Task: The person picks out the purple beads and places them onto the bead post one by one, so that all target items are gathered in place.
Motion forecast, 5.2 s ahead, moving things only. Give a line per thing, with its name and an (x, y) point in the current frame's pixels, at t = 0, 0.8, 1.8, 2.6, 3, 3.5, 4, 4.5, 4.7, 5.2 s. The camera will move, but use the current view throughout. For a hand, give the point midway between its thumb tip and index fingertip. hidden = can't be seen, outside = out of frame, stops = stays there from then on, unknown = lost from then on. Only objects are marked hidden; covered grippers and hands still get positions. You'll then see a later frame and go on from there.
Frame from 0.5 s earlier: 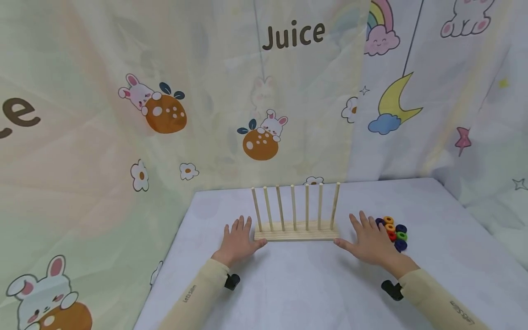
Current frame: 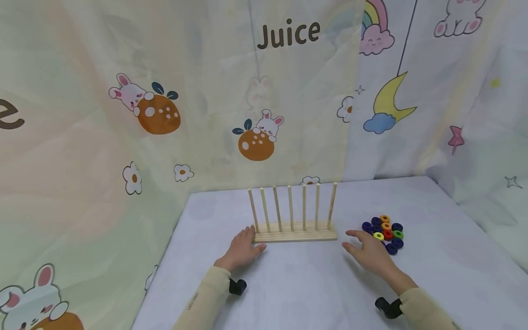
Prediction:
purple ring bead: (392, 248) (392, 248) hidden (391, 246) (388, 247) (388, 245) (365, 241) (342, 242) (335, 241) (318, 234)
right hand: (348, 240) (350, 243) (382, 241) (398, 247) (394, 250) (394, 248) (369, 241) (346, 244) (339, 243) (322, 236)

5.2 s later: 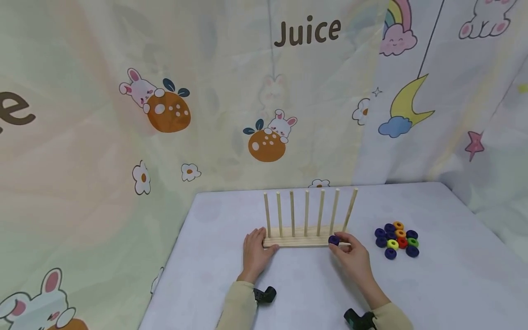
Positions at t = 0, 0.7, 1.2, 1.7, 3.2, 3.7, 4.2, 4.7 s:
purple ring bead: (333, 240) (309, 238) (301, 225) (292, 215) (269, 192) (263, 191) (262, 192) (263, 196)
right hand: (335, 242) (310, 238) (303, 227) (296, 217) (273, 193) (268, 192) (267, 193) (267, 197)

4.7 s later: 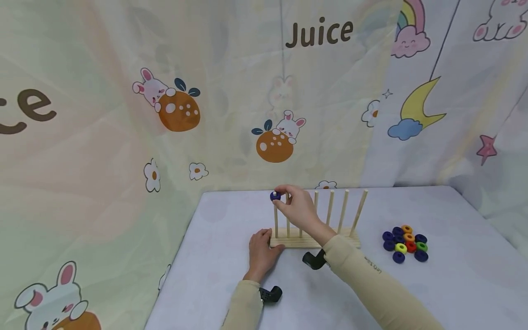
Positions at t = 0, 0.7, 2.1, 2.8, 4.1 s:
purple ring bead: (276, 196) (284, 233) stops
right hand: (275, 197) (276, 198) (291, 213) (297, 231) (313, 253)

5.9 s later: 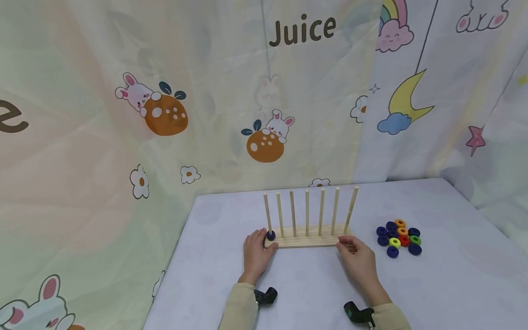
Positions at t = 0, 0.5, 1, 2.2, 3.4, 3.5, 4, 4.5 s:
right hand: (342, 243) (353, 240) (366, 237) (393, 240) (397, 250) stops

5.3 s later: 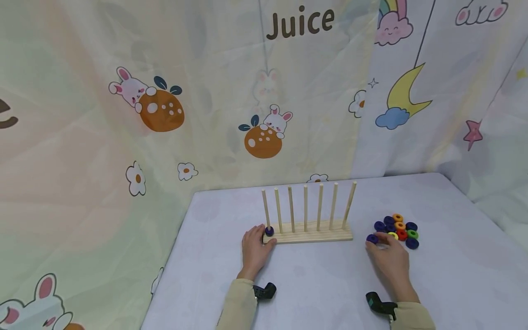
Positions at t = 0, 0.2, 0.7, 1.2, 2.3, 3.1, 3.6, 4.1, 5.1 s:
purple ring bead: (372, 239) (368, 239) (354, 241) (341, 243) (323, 249) (313, 255) (307, 259) (303, 260) (296, 250)
right hand: (376, 241) (371, 240) (357, 243) (344, 245) (326, 250) (314, 258) (308, 262) (304, 264) (297, 254)

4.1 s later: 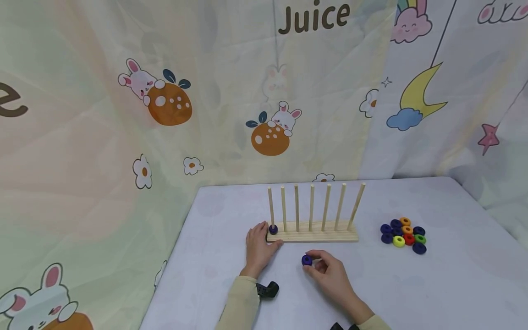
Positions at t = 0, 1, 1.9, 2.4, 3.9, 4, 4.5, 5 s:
purple ring bead: (307, 260) (300, 250) (296, 237) (298, 228) (291, 206) (290, 203) (283, 195) (275, 188)
right hand: (308, 264) (302, 253) (296, 241) (298, 231) (291, 207) (290, 204) (284, 197) (276, 189)

